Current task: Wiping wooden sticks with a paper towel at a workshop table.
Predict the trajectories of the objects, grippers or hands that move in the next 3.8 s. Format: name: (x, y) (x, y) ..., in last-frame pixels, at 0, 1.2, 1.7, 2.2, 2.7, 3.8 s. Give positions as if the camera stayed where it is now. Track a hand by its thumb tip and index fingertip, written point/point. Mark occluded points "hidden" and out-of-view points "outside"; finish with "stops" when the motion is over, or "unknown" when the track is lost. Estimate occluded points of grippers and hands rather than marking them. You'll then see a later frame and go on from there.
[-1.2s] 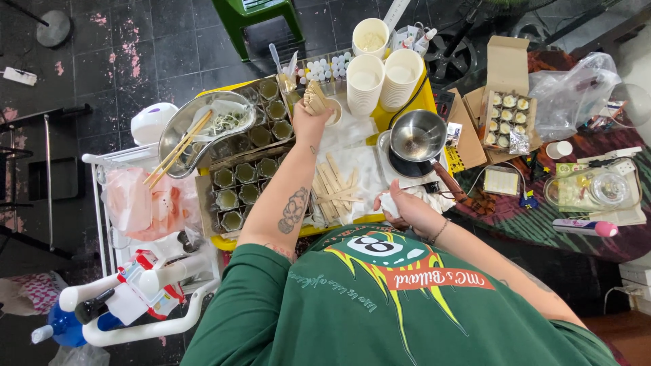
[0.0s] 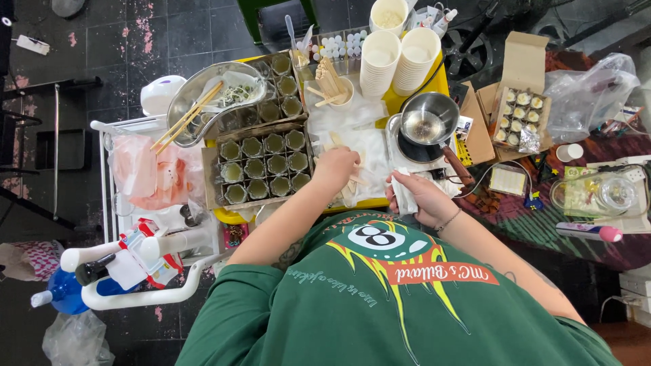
white paper towel: (404, 195) (377, 163) (393, 159) (388, 180) (413, 147) (395, 169)
flat wooden stick: (352, 175) (362, 185) (375, 187) (379, 188) (386, 177) (376, 173)
left hand: (354, 173)/(355, 165) (360, 185)/(365, 184) (373, 195)/(376, 205) (375, 191)/(378, 201) (373, 200)/(381, 197) (375, 199)/(354, 162)
right hand: (397, 172)/(390, 182) (389, 135)/(364, 136) (407, 123)/(389, 143) (406, 126)/(404, 167) (449, 106)/(423, 137) (420, 137)/(393, 179)

